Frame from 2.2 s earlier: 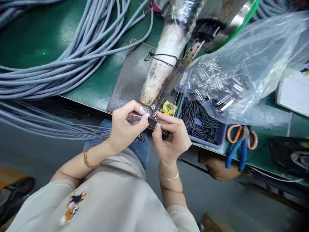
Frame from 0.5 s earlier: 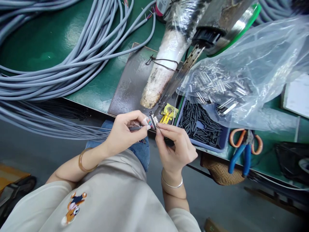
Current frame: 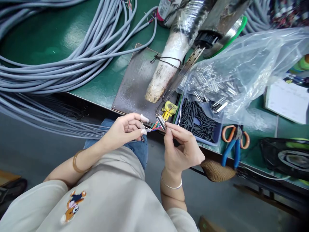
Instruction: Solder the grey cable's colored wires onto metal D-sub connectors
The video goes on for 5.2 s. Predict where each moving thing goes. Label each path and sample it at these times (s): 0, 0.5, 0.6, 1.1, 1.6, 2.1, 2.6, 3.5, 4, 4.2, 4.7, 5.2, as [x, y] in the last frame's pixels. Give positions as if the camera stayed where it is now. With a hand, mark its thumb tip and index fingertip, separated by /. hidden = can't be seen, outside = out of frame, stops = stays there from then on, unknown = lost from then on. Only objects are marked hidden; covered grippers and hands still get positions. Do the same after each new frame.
grey cable with wired D-sub connector: [152, 128] [150, 133] [150, 134] [149, 138] [150, 135] [151, 127] [153, 131] [151, 124] [151, 117] [152, 113] [152, 108] [152, 107]
thin silver solder wire: [181, 111] [180, 124] [180, 127] [177, 122] [201, 110] [177, 113] [176, 109] [174, 110] [174, 105] [174, 102] [172, 101] [171, 102]
small black heat-shrink sleeve: hidden hidden hidden hidden [199, 117] [164, 132] [161, 134] [157, 130] hidden hidden hidden hidden
left hand: [148, 134]/[147, 124] [142, 134]/[142, 137] [142, 136]/[141, 138] [147, 139]/[141, 140] [149, 138]/[144, 136] [149, 131]/[144, 131] [153, 135]/[152, 130] [156, 131]/[146, 129] [156, 123]/[147, 121] [154, 117]/[149, 118] [156, 112]/[151, 113] [155, 111]/[150, 113]

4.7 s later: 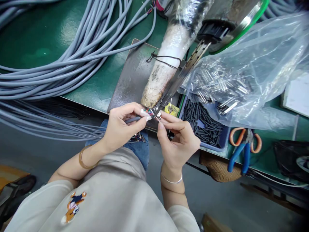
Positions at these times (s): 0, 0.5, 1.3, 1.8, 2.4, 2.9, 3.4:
grey cable with wired D-sub connector: [149, 113] [148, 112] [148, 113] [148, 116] [148, 118] [144, 128] [131, 144]
thin silver solder wire: [170, 106] [169, 106] [168, 108] [169, 108] [169, 108] [166, 116] hidden
left hand: [152, 118]/[148, 119] [152, 117]/[147, 119] [149, 117]/[146, 119] [149, 119]/[146, 122] [148, 123]/[144, 124] [151, 134]/[142, 131] [131, 139]/[133, 135]
right hand: [158, 124]/[160, 128] [157, 123]/[158, 124] [155, 122]/[156, 125] [154, 124]/[156, 129] [155, 126]/[156, 130] [162, 129]/[163, 130] unknown

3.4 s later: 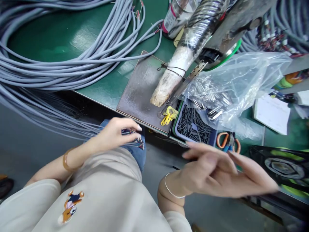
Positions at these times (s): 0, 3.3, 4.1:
thin silver solder wire: hidden [205, 138] [176, 111]
left hand: [139, 134]/[140, 131] [149, 134]/[156, 128] [158, 136]/[151, 132]

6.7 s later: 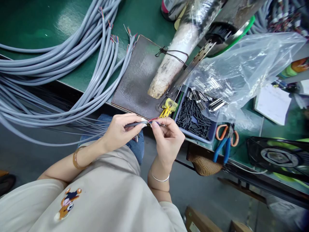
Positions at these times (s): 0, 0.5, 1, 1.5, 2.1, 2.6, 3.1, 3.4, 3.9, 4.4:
grey cable with loose colored wires: [145, 122] [144, 121] [147, 124] [149, 124] [149, 124] [150, 127] [150, 127] [150, 127] [148, 124] [146, 125]
left hand: [145, 125]/[147, 125] [148, 122]/[148, 130] [155, 126]/[148, 132] [149, 125]/[149, 124] [148, 126]/[150, 126] [148, 128]/[151, 129] [148, 128]/[152, 129] [148, 129]/[151, 129] [147, 127]/[148, 128] [155, 129]/[150, 126]
right hand: [153, 121]/[151, 123] [159, 120]/[154, 121] [158, 122]/[155, 117] [167, 127]/[165, 132] [155, 122]/[153, 124] [154, 125]/[155, 126] [156, 125]/[157, 126] [156, 125]/[157, 126] [155, 126]/[155, 126] [155, 126]/[153, 129]

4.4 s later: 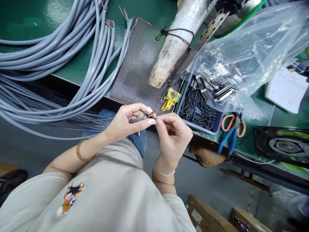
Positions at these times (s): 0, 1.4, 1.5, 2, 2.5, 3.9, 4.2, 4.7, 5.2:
grey cable with loose colored wires: [146, 117] [135, 112] [140, 116] [152, 135] [126, 101] [98, 88] [103, 89] [131, 98] [148, 112]
metal D-sub connector: hidden hidden hidden hidden hidden [202, 98] [196, 95] [226, 123] [168, 117]
thin silver solder wire: [179, 93] [192, 109] [186, 104] [177, 109] hidden hidden hidden [253, 109] [186, 102]
left hand: [156, 121]/[151, 118] [144, 114]/[130, 113] [149, 117]/[134, 116] [157, 131]/[142, 126] [135, 105]/[125, 104] [108, 88]/[99, 92] [112, 90]/[103, 94] [140, 101]/[129, 101] [155, 115]/[146, 115]
right hand: [156, 118]/[154, 121] [194, 128]/[180, 137] [174, 125]/[167, 131] [173, 134]/[168, 146] unknown

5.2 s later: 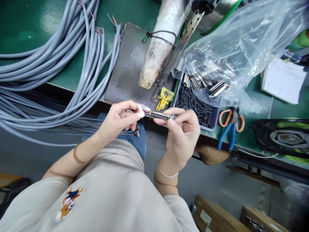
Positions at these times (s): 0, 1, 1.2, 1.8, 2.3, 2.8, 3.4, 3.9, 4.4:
grey cable with loose colored wires: [141, 112] [140, 114] [143, 117] [138, 113] [136, 109] [140, 112] [143, 115] [146, 123] [135, 111]
metal D-sub connector: [161, 116] [158, 109] [151, 110] [173, 108] [160, 110] [151, 112] [148, 113] [153, 121] [169, 123]
thin silver solder wire: [176, 100] [170, 87] [167, 91] [178, 88] [172, 87] [166, 91] [165, 95] [151, 111] [178, 115]
left hand: [147, 115]/[140, 115] [145, 117]/[138, 116] [148, 122]/[139, 117] [145, 118]/[136, 115] [141, 111]/[135, 110] [144, 113]/[139, 112] [149, 116]/[143, 118] [151, 128]/[145, 125] [145, 112]/[133, 112]
right hand: [168, 118]/[173, 124] [157, 118]/[155, 117] [150, 119]/[150, 114] [173, 117]/[172, 119] [159, 119]/[159, 120] [149, 124]/[146, 122] [154, 120]/[157, 123] [151, 122]/[155, 126] [173, 122]/[179, 131]

